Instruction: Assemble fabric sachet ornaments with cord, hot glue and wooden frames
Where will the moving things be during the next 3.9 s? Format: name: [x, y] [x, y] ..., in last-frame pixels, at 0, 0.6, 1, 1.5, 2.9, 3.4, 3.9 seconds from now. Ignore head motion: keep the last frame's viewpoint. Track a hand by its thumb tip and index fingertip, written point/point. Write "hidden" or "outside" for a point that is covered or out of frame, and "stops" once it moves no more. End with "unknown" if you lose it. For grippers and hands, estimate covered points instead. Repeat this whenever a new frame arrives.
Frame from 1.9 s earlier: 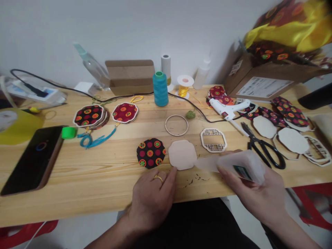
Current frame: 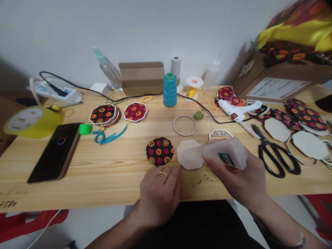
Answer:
translucent plastic glue bottle: [224, 152] [211, 160] [221, 167] [211, 149] [214, 142] [216, 144] [240, 146]
right hand: [206, 156]/[210, 150] [199, 163]/[203, 160] [207, 169]/[210, 160] [198, 152]/[203, 146] [199, 144]/[202, 138] [200, 147]/[203, 139] [221, 148]/[226, 140]

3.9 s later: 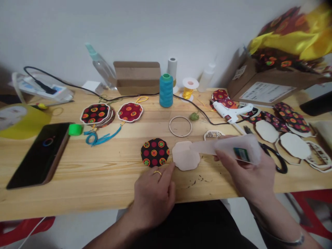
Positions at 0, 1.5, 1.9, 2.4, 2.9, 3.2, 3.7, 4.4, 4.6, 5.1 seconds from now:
translucent plastic glue bottle: [234, 148] [254, 122] [237, 101] [207, 87] [207, 87] [207, 85] stops
black patterned fabric piece: [155, 153] [155, 153] [154, 144] [160, 152] [167, 154] [169, 154] [197, 163] [191, 167] [191, 164] [190, 161]
left hand: [167, 177]/[174, 163] [148, 146]/[145, 143] [147, 144]/[145, 144] [151, 148]/[154, 146] [160, 150]/[162, 151] [162, 150]/[164, 150] [175, 176]/[195, 168] [180, 164]/[184, 170] [180, 162]/[182, 172] [180, 160]/[181, 167]
right hand: [216, 149]/[221, 141] [250, 136]/[259, 118] [225, 108]/[227, 103] [202, 95]/[204, 95] [203, 95]/[205, 97] [204, 96]/[208, 97] [201, 155]/[198, 165] [200, 157]/[198, 160] [200, 155]/[199, 157] [202, 152]/[200, 156]

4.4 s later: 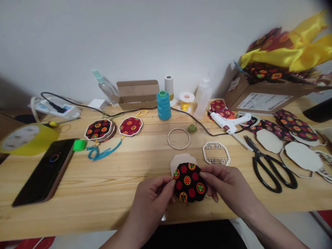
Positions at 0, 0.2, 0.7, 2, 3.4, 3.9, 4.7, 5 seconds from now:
black patterned fabric piece: [189, 183] [189, 180] [189, 177] [185, 169] stops
left hand: [177, 180]/[182, 186] [177, 178]/[180, 188] [177, 176]/[179, 183] [172, 170]/[174, 176] [172, 170]/[172, 175] [171, 170]/[171, 171] [178, 176]/[181, 166] [178, 175]/[181, 166]
right hand: [198, 173]/[196, 174] [198, 170]/[198, 172] [200, 167]/[198, 170] [196, 158]/[197, 163] [196, 158]/[197, 164] [196, 158]/[198, 162] [187, 201]/[184, 165] [187, 200]/[184, 165]

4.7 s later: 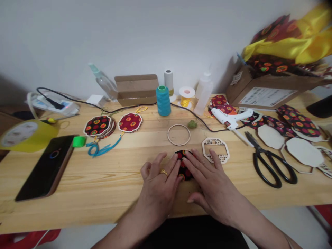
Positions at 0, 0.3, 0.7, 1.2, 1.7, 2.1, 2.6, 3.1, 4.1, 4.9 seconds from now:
left hand: [178, 172]/[181, 162] [177, 171]/[181, 162] [177, 171]/[183, 160] [176, 172]/[181, 161] [177, 171]/[180, 162] [174, 173]/[180, 163] [176, 172]/[178, 162] [181, 174]/[180, 167] [183, 174]/[180, 151] [162, 178]/[174, 164]
right hand: [186, 196]/[184, 161] [186, 195]/[184, 161] [186, 192]/[183, 160] [186, 195]/[183, 159] [186, 196]/[183, 159] [189, 198]/[187, 159] [198, 183]/[196, 154] [201, 195]/[191, 172] [187, 197]/[186, 155] [192, 211]/[189, 161]

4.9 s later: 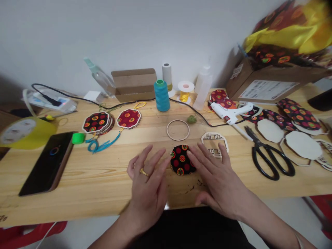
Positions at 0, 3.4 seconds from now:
left hand: [161, 172]/[173, 159] [178, 192]/[194, 177]
right hand: [190, 203]/[188, 155] [193, 184]/[182, 160]

